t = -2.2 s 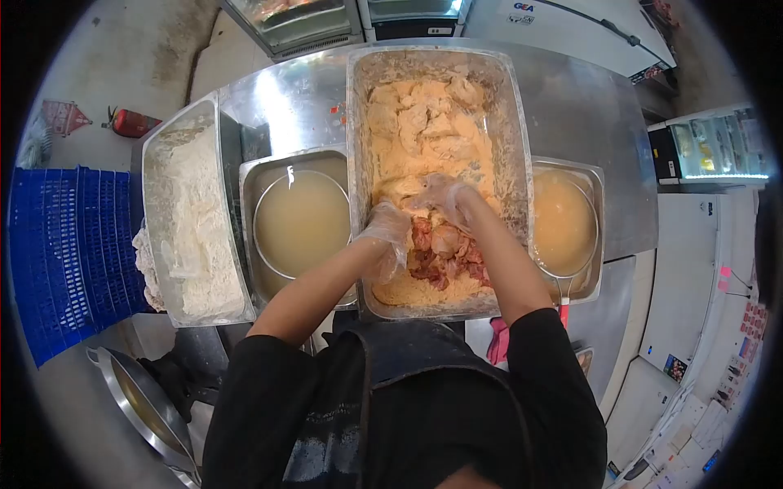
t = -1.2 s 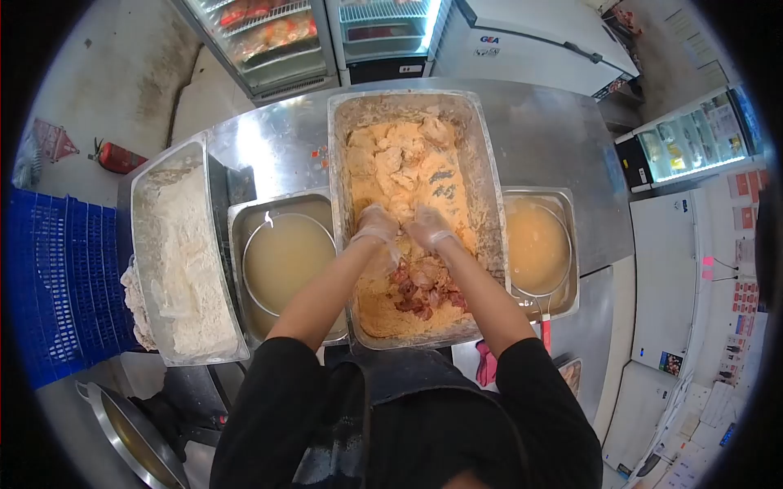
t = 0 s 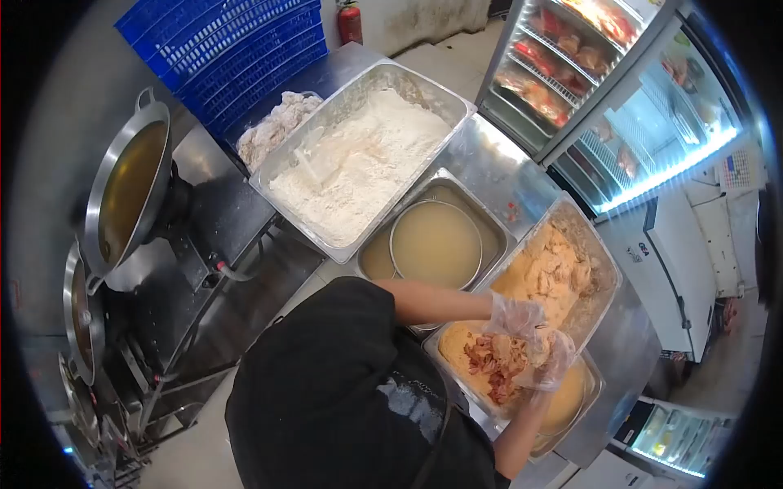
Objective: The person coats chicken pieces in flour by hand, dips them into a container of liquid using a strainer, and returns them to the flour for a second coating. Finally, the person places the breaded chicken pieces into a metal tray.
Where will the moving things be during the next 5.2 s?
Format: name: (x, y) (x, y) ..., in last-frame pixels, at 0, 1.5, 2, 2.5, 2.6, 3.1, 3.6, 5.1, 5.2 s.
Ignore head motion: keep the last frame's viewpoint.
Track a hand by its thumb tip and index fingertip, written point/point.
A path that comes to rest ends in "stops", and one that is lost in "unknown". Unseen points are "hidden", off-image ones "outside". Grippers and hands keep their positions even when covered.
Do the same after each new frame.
flour-coated chicken piece: (542, 344) (553, 323) (581, 370) (590, 388) hidden hidden hidden hidden hidden
flour-coated chicken piece: hidden hidden hidden (569, 282) (571, 297) (544, 322) (548, 320) (664, 364) (670, 377)
left hand: (534, 344)/(529, 332) (562, 313)/(546, 307) (540, 254)/(541, 251) (565, 283)/(568, 275) (572, 296)/(572, 294) (550, 322)/(552, 328) (541, 329)/(552, 327) (673, 363)/(673, 361) (670, 382)/(676, 380)
right hand: (547, 339)/(550, 331) (549, 334)/(564, 328) (580, 380)/(586, 379) (591, 388)/(598, 387) (574, 351)/(582, 349) (544, 325)/(543, 322) (534, 327)/(534, 332) (498, 375)/(496, 373) (496, 375)/(496, 372)

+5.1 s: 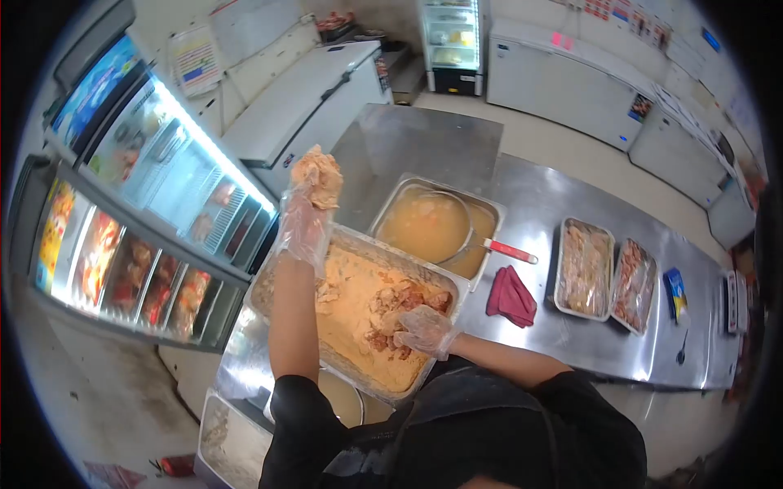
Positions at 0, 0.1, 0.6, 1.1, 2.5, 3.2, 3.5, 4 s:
flour-coated chicken piece: (318, 175) (326, 158) (275, 172) hidden hidden hidden hidden hidden
flour-coated chicken piece: hidden hidden hidden hidden (363, 255) (320, 132) (330, 141) (338, 83)
left hand: (309, 168)/(315, 157) (328, 157)/(328, 143) (288, 171)/(283, 158) (374, 282)/(372, 269) (371, 257)/(370, 249) (302, 125)/(306, 121) (323, 127)/(335, 123) (341, 80)/(349, 80)
right hand: (405, 337)/(406, 336) (401, 345)/(402, 341) (398, 340)/(402, 331) (369, 312)/(364, 286) (366, 268)/(368, 260) (394, 335)/(384, 327) (389, 324)/(388, 312) (388, 329)/(389, 326)

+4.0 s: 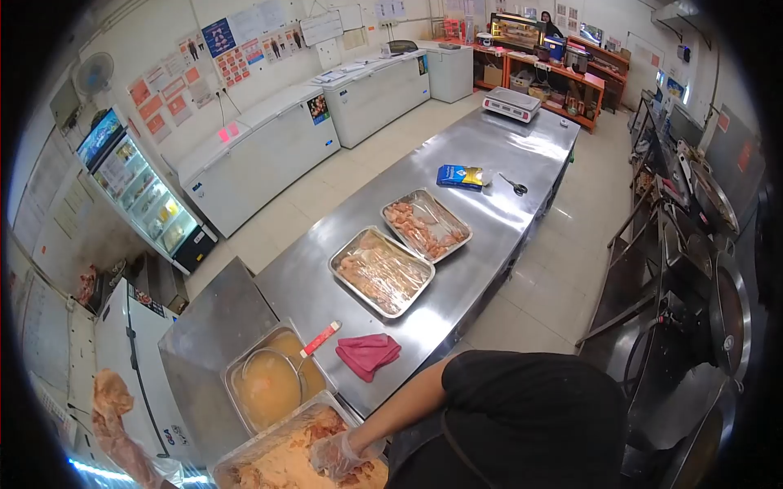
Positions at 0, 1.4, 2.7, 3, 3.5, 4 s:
flour-coated chicken piece: (111, 394) (232, 391) hidden hidden hidden hidden
flour-coated chicken piece: hidden hidden (276, 480) (267, 477) (191, 438) (176, 326)
left hand: (110, 393)/(114, 383) (221, 394)/(227, 395) outside/(279, 486) (270, 486)/(260, 481) (212, 452)/(212, 430) (185, 371)/(199, 330)
right hand: (338, 467)/(337, 464) (348, 482)/(330, 479) (332, 465)/(315, 471) (297, 474)/(274, 471) (192, 436)/(187, 427) (172, 325)/(169, 340)

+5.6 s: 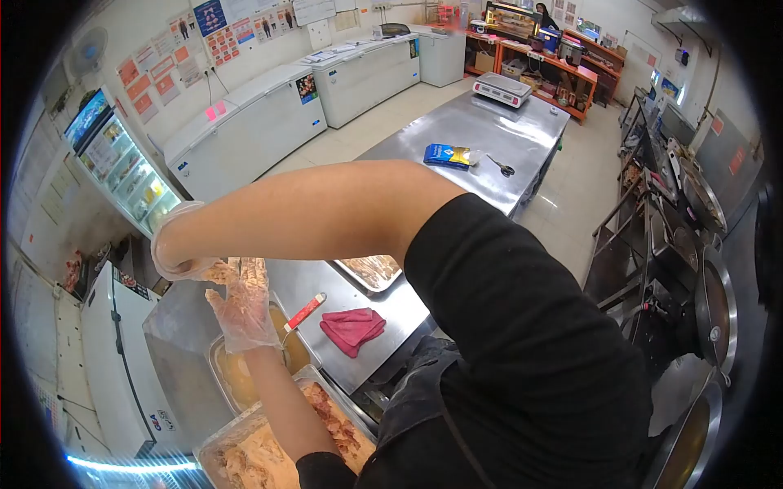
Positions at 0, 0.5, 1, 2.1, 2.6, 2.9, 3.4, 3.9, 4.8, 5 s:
flour-coated chicken piece: (218, 271) (202, 288) (225, 346) hidden hidden hidden hidden hidden hidden hidden
flour-coated chicken piece: hidden hidden hidden hidden (277, 480) (277, 480) (286, 486) (280, 474) (183, 444) (154, 424)
flour-coated chicken piece: hidden hidden hidden hidden hidden hidden (275, 451) (276, 445) (305, 472) (305, 472)
left hand: (207, 289)/(232, 257) (202, 323)/(225, 296) outside/(238, 481) outside (304, 485)/(306, 485) (322, 477)/(321, 480) outside (276, 480)/(274, 485) (176, 454)/(169, 449) (144, 430)/(135, 424)
right hand: (183, 283)/(177, 280) (193, 287)/(189, 281) (219, 340)/(213, 334) (226, 373)/(220, 366) (281, 469)/(259, 461) (310, 469)/(296, 467) (261, 469)/(258, 444) (268, 465)/(256, 439) (332, 441)/(321, 438) (332, 443)/(318, 438)

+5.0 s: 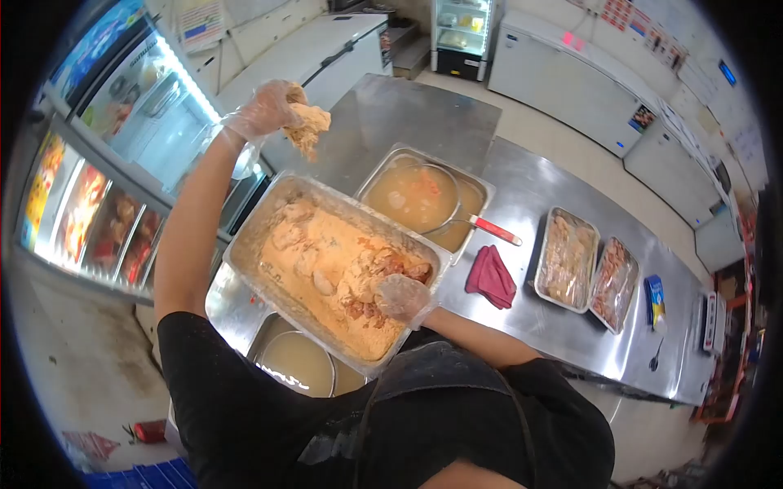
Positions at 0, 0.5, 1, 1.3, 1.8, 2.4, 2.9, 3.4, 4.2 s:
flour-coated chicken piece: (307, 125) (350, 100) (364, 113) (364, 95) (408, 79) (434, 89) (417, 103) (395, 120) (393, 145)
left hand: (300, 117)/(298, 106) (353, 72)/(335, 69) (357, 89)/(358, 79) (351, 74)/(363, 59) (394, 67)/(424, 49) (404, 70)/(452, 57) (397, 80)/(428, 57) (401, 102)/(407, 79) (398, 132)/(398, 110)

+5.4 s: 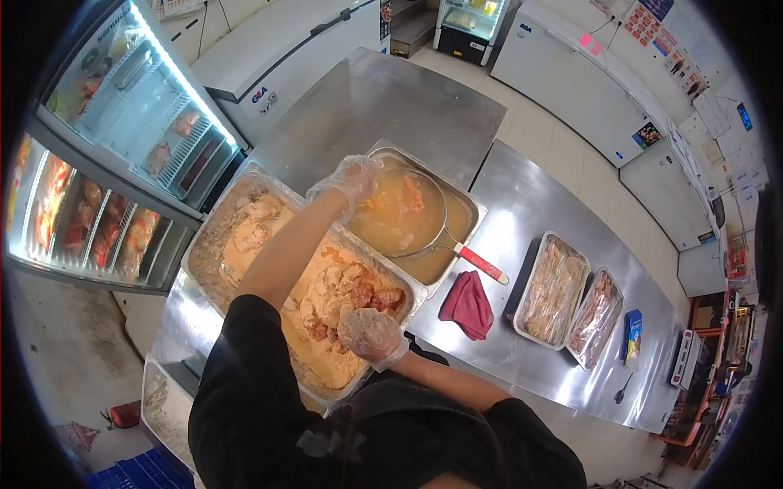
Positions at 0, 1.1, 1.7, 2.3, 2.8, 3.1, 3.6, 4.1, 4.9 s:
flour-coated chicken piece: hidden (283, 306) (285, 305) (285, 319) (299, 341) (304, 331) (304, 306) (399, 217) hidden
flour-coated chicken piece: hidden (268, 271) (268, 271) (268, 271) (268, 271) (268, 271) (268, 271) (263, 268) (278, 306)
left hand: (371, 181)/(374, 175) (278, 296)/(286, 290) (272, 314)/(284, 307) (295, 321)/(284, 304) (285, 344)/(291, 335) (310, 338)/(304, 332) (301, 314)/(288, 307) (280, 269)/(263, 263) (260, 311)/(265, 306)
right hand: (350, 337)/(343, 321) (310, 328)/(303, 305) (317, 311)/(309, 288) (294, 321)/(296, 297) (335, 333)/(299, 334) (303, 331)/(300, 323) (306, 299)/(324, 289) (407, 233)/(401, 220) (286, 298)/(290, 290)

